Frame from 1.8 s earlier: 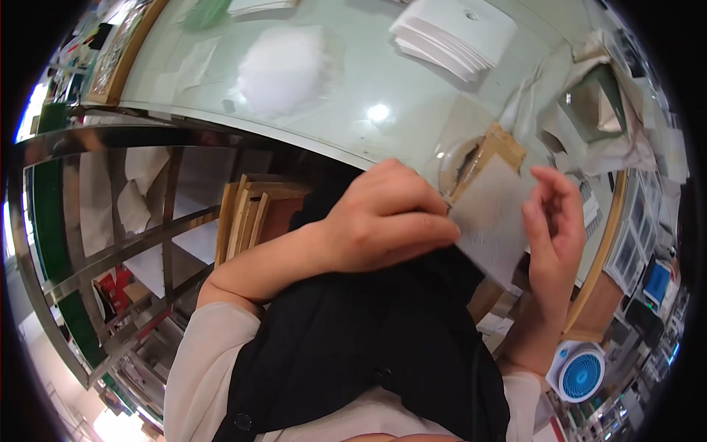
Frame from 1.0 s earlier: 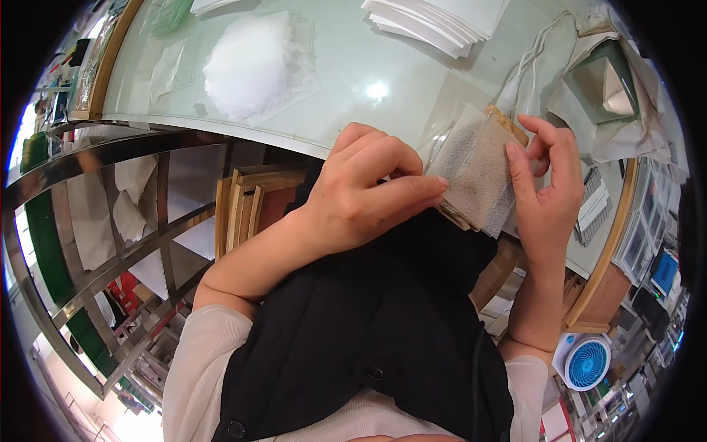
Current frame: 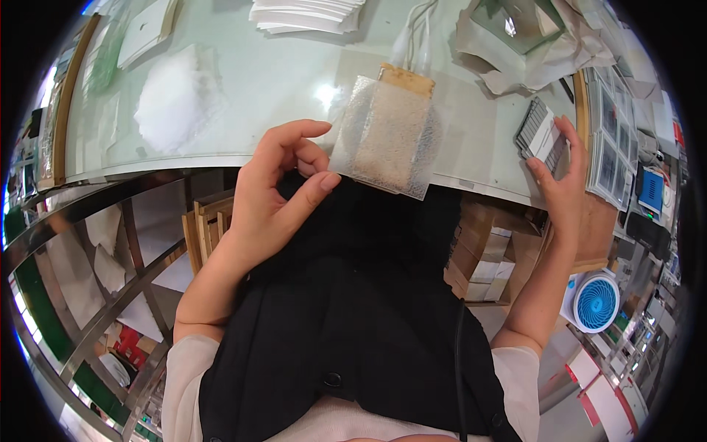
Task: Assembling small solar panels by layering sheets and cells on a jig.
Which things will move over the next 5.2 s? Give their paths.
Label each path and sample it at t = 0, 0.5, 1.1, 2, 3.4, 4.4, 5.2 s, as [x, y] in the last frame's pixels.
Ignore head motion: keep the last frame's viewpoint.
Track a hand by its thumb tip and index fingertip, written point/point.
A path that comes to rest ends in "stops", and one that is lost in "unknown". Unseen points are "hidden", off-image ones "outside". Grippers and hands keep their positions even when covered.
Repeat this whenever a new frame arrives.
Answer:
striped solar cell: [541, 135] [560, 139] [367, 135] [383, 141] [390, 138] stops
white backing sheet with hole: hidden hidden hidden hidden outside [517, 236] [487, 195]
left hand: [331, 177]/[320, 126] [329, 176]/[323, 133] [334, 172]/[332, 151] [339, 178]/[337, 165] [273, 168]/[243, 124] [349, 244]/[349, 211] [347, 173]/[326, 155]
right hand: [533, 160]/[562, 122] [544, 160]/[575, 120] [406, 158]/[436, 77] [449, 106]/[446, 86] outside [536, 156]/[529, 163] [456, 107]/[456, 127]

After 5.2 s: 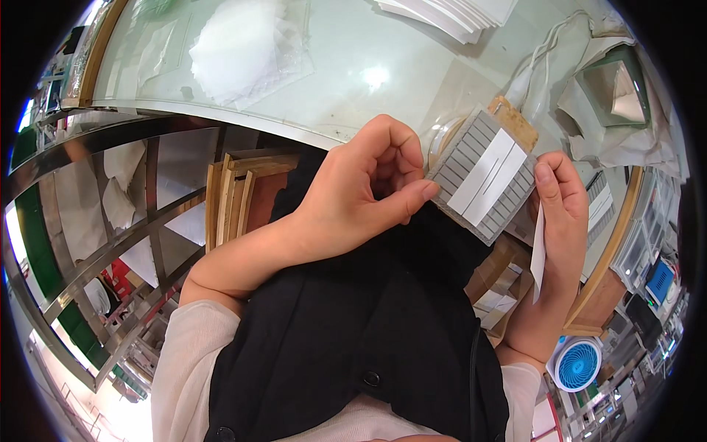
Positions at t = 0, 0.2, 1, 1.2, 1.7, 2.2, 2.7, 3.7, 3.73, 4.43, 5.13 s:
striped solar cell: [485, 175] [485, 175] [488, 177] [488, 177] [488, 177] hidden hidden [494, 190] [494, 191] [486, 187] [476, 179]
white backing sheet with hole: [538, 252] [536, 249] [570, 297] [523, 333] [474, 301] [489, 186] [482, 174] hidden hidden hidden hidden
clear glass pane: hidden hidden hidden hidden hidden hidden hidden [495, 190] [494, 192] [486, 187] [476, 179]
left hand: [427, 191]/[413, 165] [429, 193]/[412, 164] [419, 323]/[425, 272] [438, 337]/[463, 316] [389, 275]/[399, 271] [423, 206]/[418, 142] [420, 191]/[413, 136] [412, 214]/[433, 169] [412, 216]/[431, 171] [414, 204]/[426, 168] [422, 194]/[418, 152]
right hand: [543, 162]/[535, 179] [544, 163]/[534, 179] [647, 252]/[620, 234] [622, 368]/[601, 315] [541, 303]/[533, 289] [562, 185]/[558, 144] [542, 167]/[543, 137] [566, 206]/[548, 178] [565, 206]/[547, 178] [551, 195]/[539, 172] [534, 182]/[531, 160]

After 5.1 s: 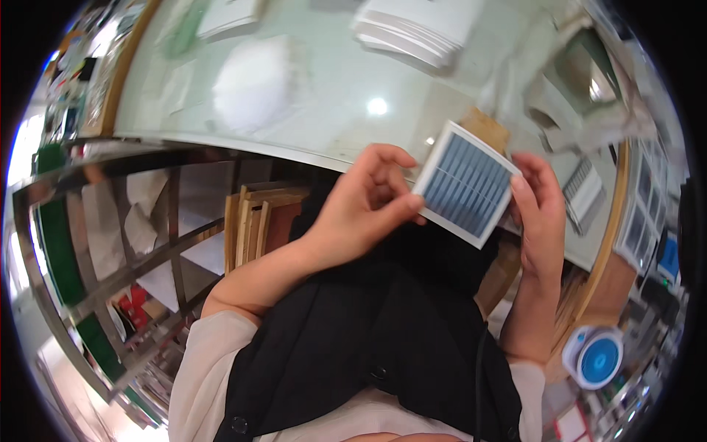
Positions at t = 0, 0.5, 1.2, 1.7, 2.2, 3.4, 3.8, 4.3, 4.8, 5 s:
striped solar cell: [466, 185] [542, 214] [625, 264] [647, 266] hidden hidden hidden hidden hidden hidden
clear film scrap: [177, 88] [177, 88] [174, 83] [127, 83] [136, 109] hidden hidden hidden hidden hidden
translucent film sheet: hidden [157, 115] [157, 115] [157, 115] [157, 115] [157, 115] [157, 115] [159, 125] [285, 211] [356, 303]
clear glass pane: [466, 185] [542, 214] [624, 263] [647, 265] hidden hidden hidden hidden hidden hidden
left hand: [421, 202]/[414, 167] [351, 164]/[336, 137] [159, 94]/[160, 87] [172, 83]/[135, 81] [141, 118]/[129, 111] [328, 110]/[321, 97] [194, 142]/[182, 132] [145, 150]/[138, 141] [278, 243]/[288, 230] [336, 297]/[350, 289]
right hand: [519, 181]/[516, 163] [576, 232]/[577, 209] [636, 298]/[644, 281] [659, 283]/[659, 278] [659, 232]/[659, 230] [595, 267]/[604, 248] [584, 248]/[593, 231] [587, 249]/[590, 230] [503, 271]/[515, 235] [374, 291]/[386, 240]

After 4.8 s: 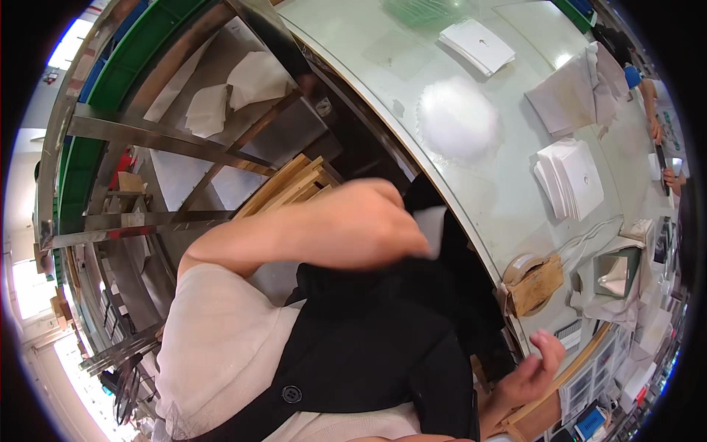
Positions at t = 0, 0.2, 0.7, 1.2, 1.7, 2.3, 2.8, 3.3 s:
translucent film sheet: [429, 232] [477, 332] [501, 329] [545, 307] [518, 294] [472, 123] stops
clear glass pane: hidden hidden hidden hidden hidden [617, 270] [616, 282] [546, 311]
left hand: [394, 248]/[417, 246] [445, 321]/[465, 321] [390, 60]/[393, 43] [484, 261]/[517, 254] [498, 265]/[513, 253] [453, 112]/[455, 91] [439, 132]/[456, 115] [473, 163]/[483, 149]
right hand: [527, 352]/[543, 335] [459, 329]/[488, 299] [502, 322]/[504, 318] [545, 310]/[548, 297] [527, 298]/[534, 286] [601, 301]/[613, 298] [635, 289]/[633, 287] [564, 308]/[557, 305]

